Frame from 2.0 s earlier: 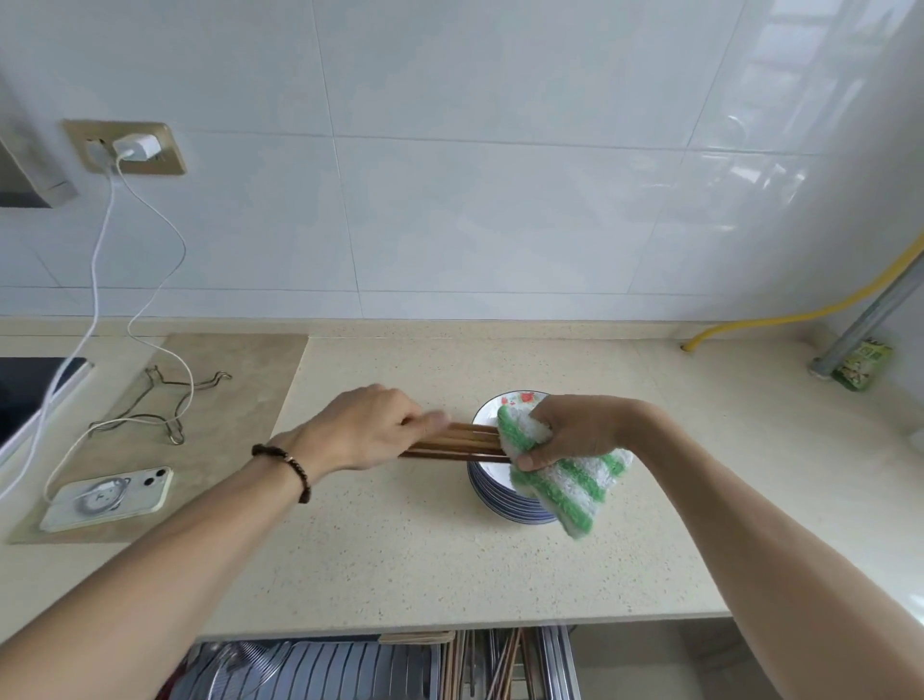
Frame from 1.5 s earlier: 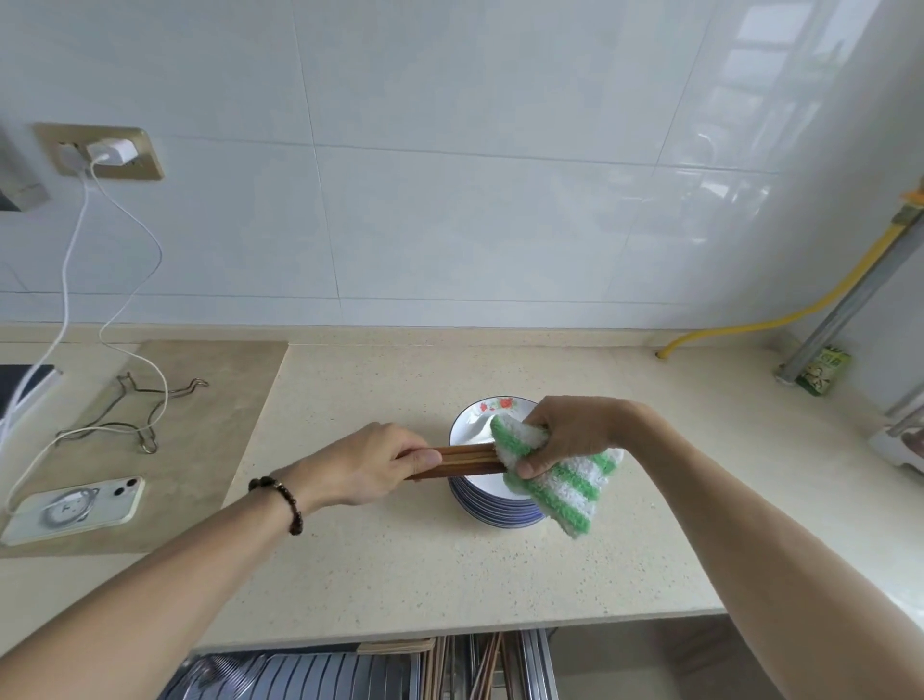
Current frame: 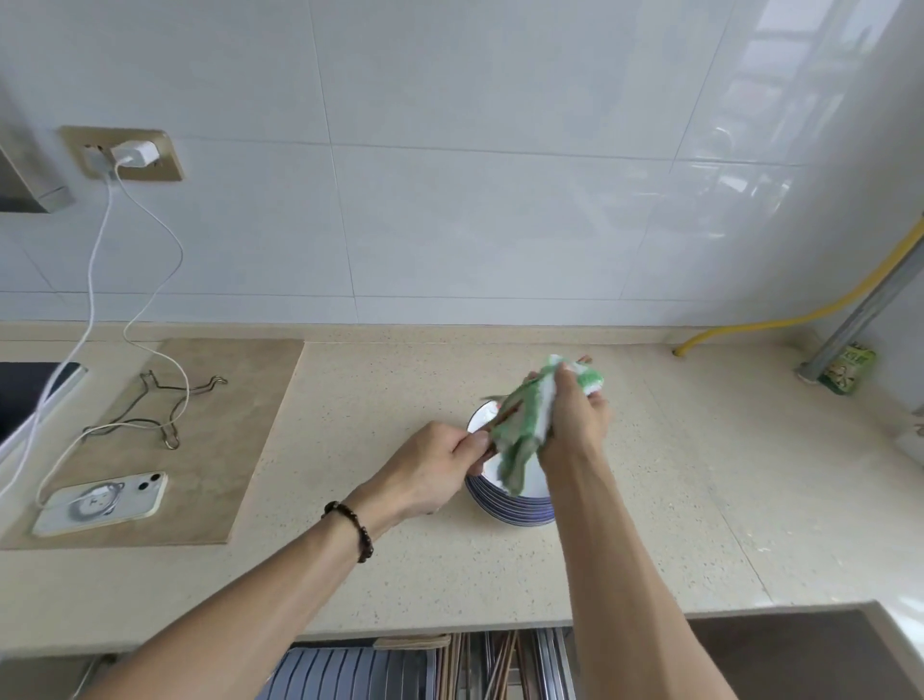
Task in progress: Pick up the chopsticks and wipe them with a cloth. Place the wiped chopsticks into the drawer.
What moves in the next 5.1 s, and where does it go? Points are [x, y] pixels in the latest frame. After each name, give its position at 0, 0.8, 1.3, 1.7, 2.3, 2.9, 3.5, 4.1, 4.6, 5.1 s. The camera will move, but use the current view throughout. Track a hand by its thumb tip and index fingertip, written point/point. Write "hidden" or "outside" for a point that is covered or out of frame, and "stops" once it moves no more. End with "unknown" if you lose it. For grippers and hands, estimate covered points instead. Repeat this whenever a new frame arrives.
bundle of wooden chopsticks: [498, 423] [501, 421] [489, 425] [477, 444] [517, 482] outside [532, 678] [518, 655] outside outside
green and white striped cloth: [531, 416] [535, 394] [536, 390] [517, 404] [565, 442] [707, 624] outside outside outside [535, 610]
left hand: [482, 429]/[473, 475] [487, 414]/[470, 453] [478, 414]/[458, 448] [474, 427]/[452, 467] [505, 471]/[476, 516] [550, 694]/outside [522, 689]/outside [526, 671]/[503, 666] outside [512, 591]/[519, 566]
right hand: [553, 373]/[553, 380] [554, 373]/[547, 375] [571, 365]/[545, 376] [558, 380]/[530, 394] [608, 411]/[590, 421] [790, 616]/[759, 618] [677, 698]/[654, 699] [628, 676]/[608, 686] [594, 657]/[581, 657] [540, 609]/[538, 535]

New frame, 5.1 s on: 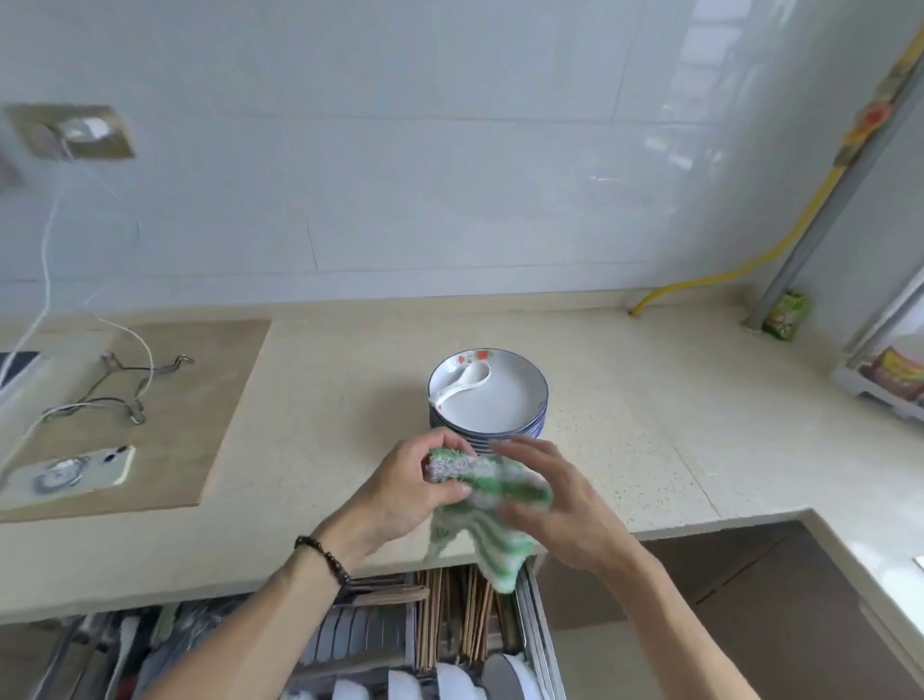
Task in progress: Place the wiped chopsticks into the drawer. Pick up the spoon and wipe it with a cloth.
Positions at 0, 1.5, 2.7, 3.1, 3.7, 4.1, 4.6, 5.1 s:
green and white striped cloth: [487, 505] [544, 340] [478, 333] [480, 344] [480, 345] [477, 335] [472, 348] [476, 327]
white ceramic spoon: [465, 378] [472, 374] [454, 336] [454, 341] [452, 341] [445, 337] [435, 332] [442, 326]
left hand: [465, 492]/[470, 468] [456, 377]/[453, 383] [450, 323]/[448, 340] [447, 324]/[437, 341] [445, 324]/[435, 337] [450, 325]/[447, 340] [443, 317]/[431, 333] [444, 310]/[440, 323]
right hand: [490, 503]/[488, 442] [553, 325]/[559, 329] [494, 317]/[475, 316] [473, 339]/[470, 320] [476, 335]/[476, 327] [470, 328]/[476, 317] [462, 344]/[452, 330] [458, 300]/[467, 312]

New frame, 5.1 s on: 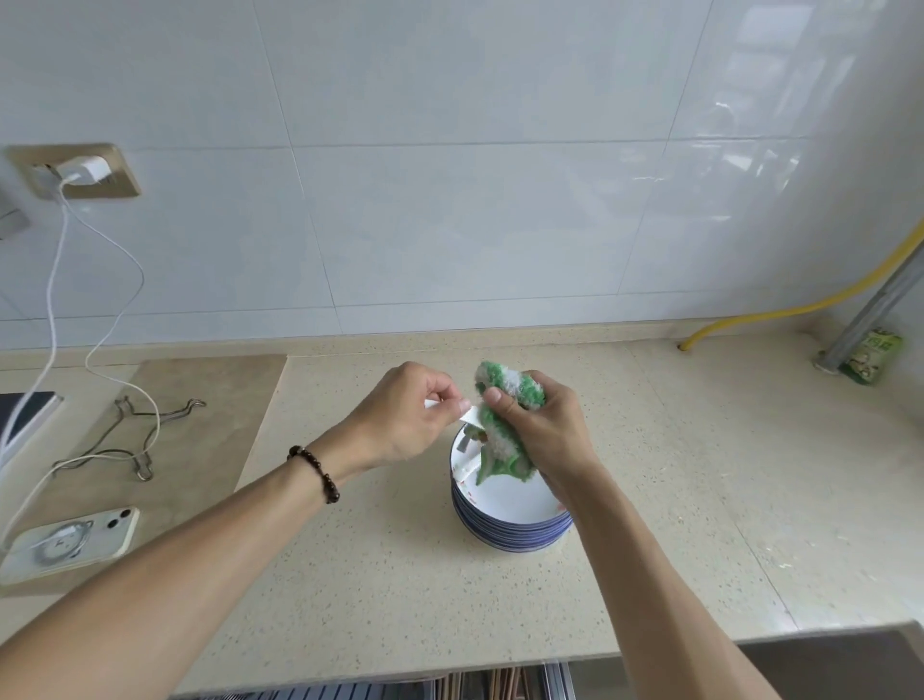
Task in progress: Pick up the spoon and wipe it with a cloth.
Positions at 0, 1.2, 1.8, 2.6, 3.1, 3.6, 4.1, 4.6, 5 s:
green and white striped cloth: [505, 419] [524, 398] [498, 436] [496, 434] [502, 434] [484, 437] [525, 373] [476, 463] [434, 560]
white ceramic spoon: [465, 413] [513, 370] [491, 385] [470, 372] [464, 365] [457, 378] [418, 418] [371, 466] [309, 589]
left hand: [468, 399]/[463, 420] [475, 401]/[475, 433] [491, 373]/[463, 390] [467, 358]/[460, 379] [454, 345]/[458, 358] [455, 381]/[463, 386] [480, 390]/[462, 448] [396, 438]/[355, 485] [350, 525]/[297, 574]
right hand: [484, 389]/[495, 395] [503, 388]/[507, 401] [481, 415]/[490, 419] [475, 413]/[486, 415] [488, 422]/[489, 421] [471, 419]/[476, 420] [508, 368]/[526, 363] [451, 441]/[463, 427] [395, 547]/[416, 523]

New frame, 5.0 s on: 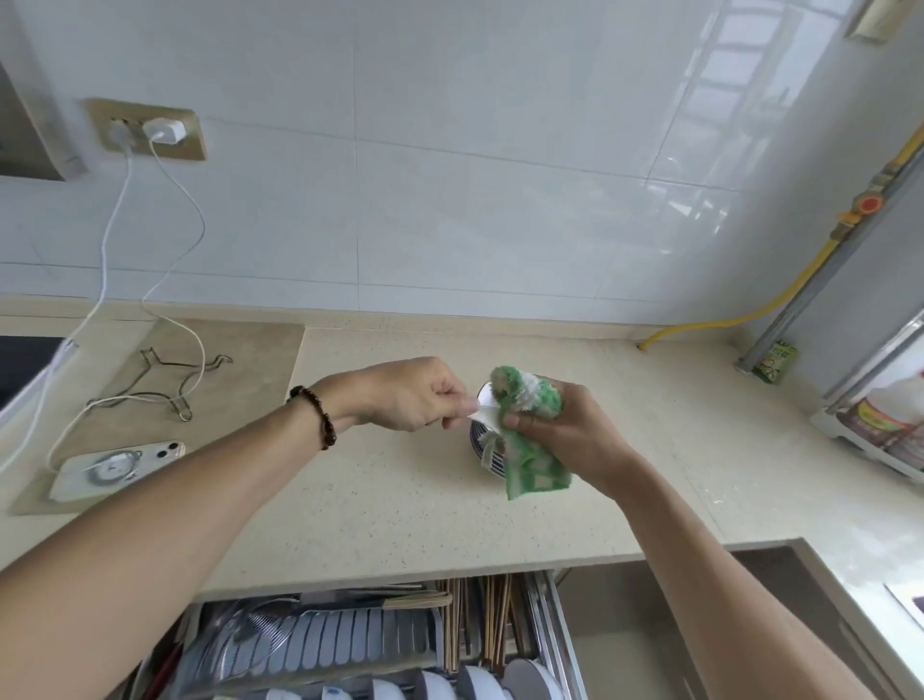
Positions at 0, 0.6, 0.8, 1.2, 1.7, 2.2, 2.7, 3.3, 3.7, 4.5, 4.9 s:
green and white striped cloth: [527, 432] [473, 549] [394, 569] [255, 636] outside [226, 672] [241, 661] [277, 640] [482, 528] [599, 421] [598, 397]
white ceramic spoon: [485, 416] [413, 576] [379, 565] [139, 682] outside [143, 651] [172, 617] [180, 627] [189, 637] hidden hidden
white ceramic spoon: [499, 409] [499, 409] [499, 409] [499, 409] [499, 409] [499, 409] [499, 409] [499, 409] [499, 409] [519, 395] [534, 379]
left hand: [479, 399]/[447, 428] [397, 542]/[367, 604] [347, 578]/[323, 655] [162, 649]/outside outside [139, 658]/[134, 698] [193, 624]/[175, 664] [215, 642]/[223, 592] [408, 530]/[393, 493] [497, 400]/[498, 399] [508, 372]/[515, 370]
right hand: [503, 420]/[508, 412] [452, 535]/[461, 537] [381, 543]/[378, 556] [244, 617]/[255, 601] outside/[195, 678] [217, 657]/[227, 654] [226, 642]/[243, 637] [268, 613]/[276, 624] [472, 506]/[474, 510] [598, 395]/[606, 389] [602, 374]/[601, 372]

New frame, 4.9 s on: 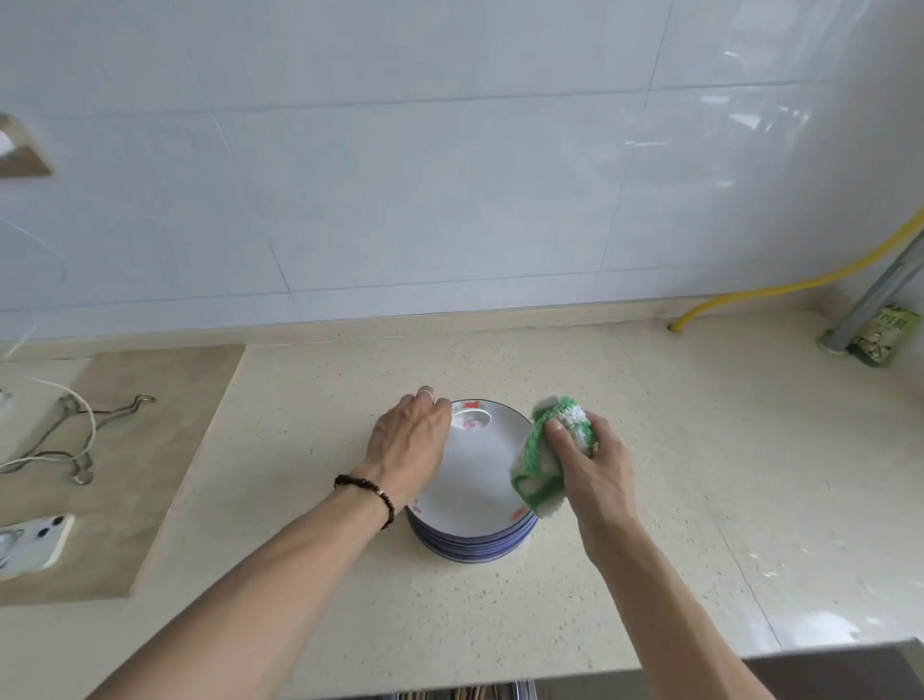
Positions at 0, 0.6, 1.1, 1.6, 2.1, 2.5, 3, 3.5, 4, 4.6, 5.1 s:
green and white striped cloth: [549, 452] [520, 383] [510, 385] [511, 431] [524, 387] [519, 386] [531, 374] [540, 346] [516, 367] [488, 414] [521, 430]
white ceramic spoon: [468, 419] [471, 408] [474, 397] [451, 414] [483, 386] [479, 378] [499, 387] [495, 363] [478, 380] [456, 352] [480, 352]
left hand: [423, 416]/[440, 408] [484, 406]/[474, 433] [464, 402]/[441, 437] [438, 403]/[425, 440] [467, 384]/[466, 428] [463, 384]/[462, 427] [487, 388]/[494, 429] [466, 383]/[460, 421] [462, 391]/[452, 427] [466, 334]/[458, 344] [480, 340]/[473, 362]
right hand: [552, 417]/[557, 410] [507, 373]/[523, 355] [500, 379]/[503, 364] [492, 443]/[470, 413] [510, 361]/[513, 358] [509, 360]/[510, 357] [512, 366]/[496, 365] [519, 335]/[532, 325] [497, 352]/[486, 354] [462, 390]/[472, 409] [494, 395]/[490, 411]

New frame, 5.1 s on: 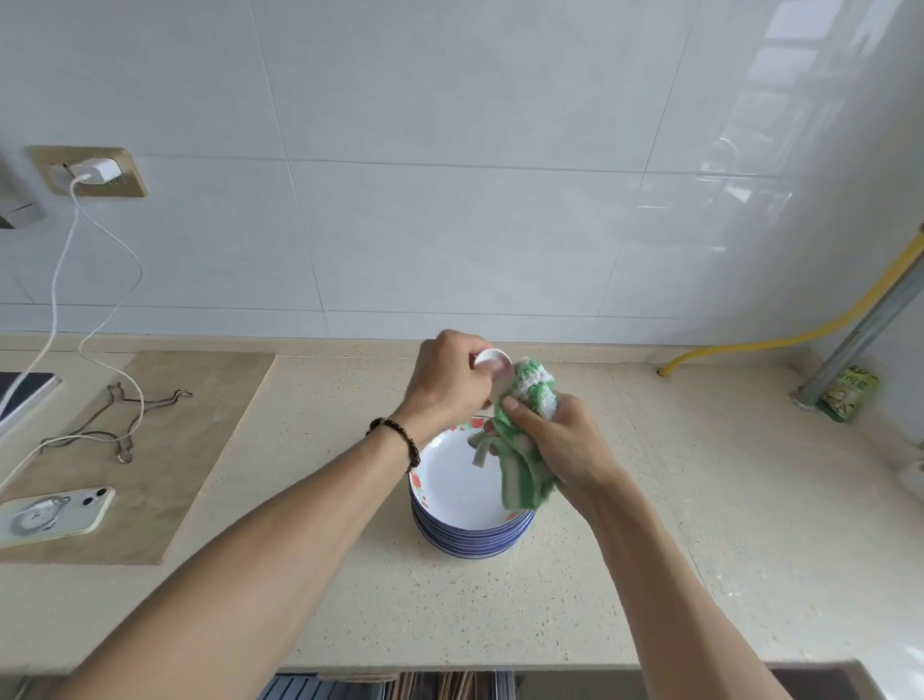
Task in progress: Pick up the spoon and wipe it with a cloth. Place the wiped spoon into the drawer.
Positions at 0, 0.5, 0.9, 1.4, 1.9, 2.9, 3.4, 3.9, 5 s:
green and white striped cloth: [523, 432] [507, 442] [488, 424] [538, 397] [525, 408] [486, 489] [452, 499] [462, 521] outside
white ceramic spoon: [494, 369] [476, 371] [467, 364] [546, 370] [484, 402] [429, 448] [403, 470] [411, 531] outside
left hand: [494, 360]/[487, 377] [473, 356]/[477, 371] [466, 377]/[477, 372] [502, 395]/[481, 416] [466, 389]/[433, 424] [440, 433]/[397, 458] [402, 453]/[374, 498] [388, 514]/[375, 580] outside
right hand: [503, 402]/[499, 415] [488, 427]/[487, 428] [478, 409]/[468, 393] [513, 387]/[507, 384] [512, 400]/[519, 390] [452, 489]/[445, 471] [438, 490]/[434, 474] [445, 510]/[452, 500] outside

